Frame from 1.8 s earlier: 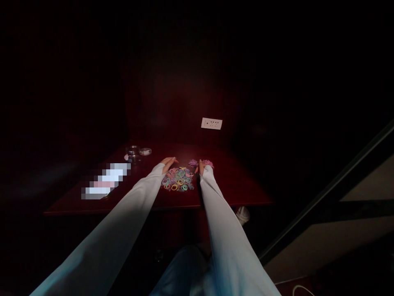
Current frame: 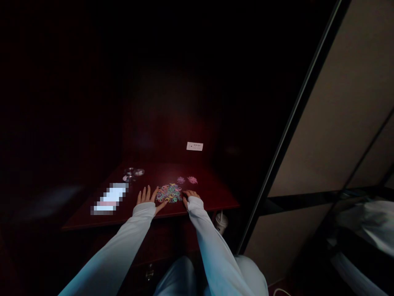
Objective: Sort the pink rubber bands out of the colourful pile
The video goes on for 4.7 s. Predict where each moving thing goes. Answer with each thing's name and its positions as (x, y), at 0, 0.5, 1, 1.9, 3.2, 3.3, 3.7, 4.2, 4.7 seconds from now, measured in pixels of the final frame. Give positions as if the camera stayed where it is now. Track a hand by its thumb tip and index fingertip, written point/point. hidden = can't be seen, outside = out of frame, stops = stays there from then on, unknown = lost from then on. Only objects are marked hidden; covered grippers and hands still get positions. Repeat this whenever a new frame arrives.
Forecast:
left hand: (165, 201)/(156, 187) (162, 203)/(152, 189) (156, 199)/(151, 190) (155, 200)/(147, 188) (160, 190)/(165, 184) (159, 190)/(164, 183) (157, 189)/(162, 188) (160, 189)/(163, 189) (160, 191)/(162, 190)
right hand: (184, 198)/(183, 192) (184, 203)/(184, 194) (177, 217)/(182, 197) (177, 214)/(181, 196) unknown

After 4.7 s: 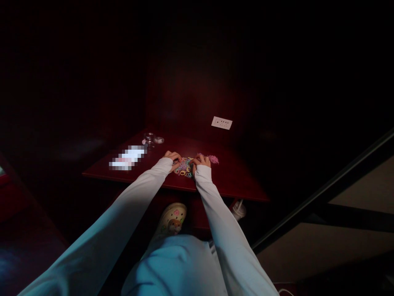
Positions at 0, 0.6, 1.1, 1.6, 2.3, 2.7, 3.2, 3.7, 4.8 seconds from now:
left hand: (177, 163)/(180, 162) (179, 165)/(183, 164) (178, 164)/(183, 160) (179, 165)/(175, 166) (180, 165)/(180, 166) (181, 164)/(180, 165) (184, 157)/(186, 155) (188, 159)/(188, 161) (187, 158)/(186, 162)

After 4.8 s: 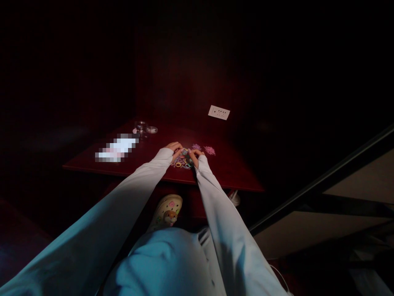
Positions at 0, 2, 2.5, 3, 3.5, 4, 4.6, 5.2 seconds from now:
left hand: (182, 149)/(181, 153) (179, 149)/(177, 146) (182, 148)/(182, 146) (162, 159)/(173, 158) (169, 157)/(175, 156) (172, 157)/(175, 158) (180, 158)/(182, 155) (182, 156)/(183, 158)

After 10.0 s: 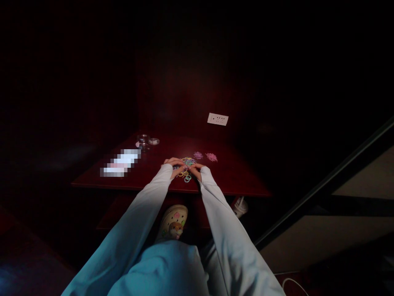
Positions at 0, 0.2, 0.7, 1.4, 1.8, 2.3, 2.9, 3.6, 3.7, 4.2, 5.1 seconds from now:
pink rubber band: (188, 168) (188, 168) (196, 163) (206, 157) (205, 155) (208, 155) hidden hidden hidden hidden hidden
left hand: (183, 166)/(184, 166) (184, 168)/(183, 169) (178, 162)/(179, 164) (178, 162)/(179, 163) (179, 163)/(179, 164) (178, 163)/(179, 164) (168, 160)/(168, 159) (174, 160)/(170, 157) (173, 159)/(169, 156) (170, 165)/(172, 160) (171, 164)/(173, 162)

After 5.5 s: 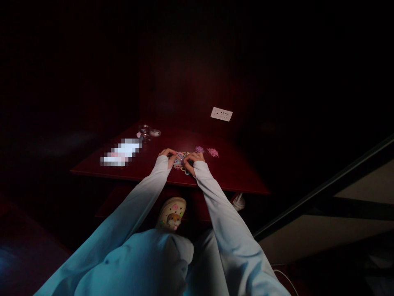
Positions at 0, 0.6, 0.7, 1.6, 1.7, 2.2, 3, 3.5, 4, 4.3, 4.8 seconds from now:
left hand: (173, 156)/(175, 156) (174, 157)/(175, 156) (174, 157)/(175, 156) (177, 158)/(178, 158) (178, 158)/(180, 159) (183, 161)/(182, 162) stops

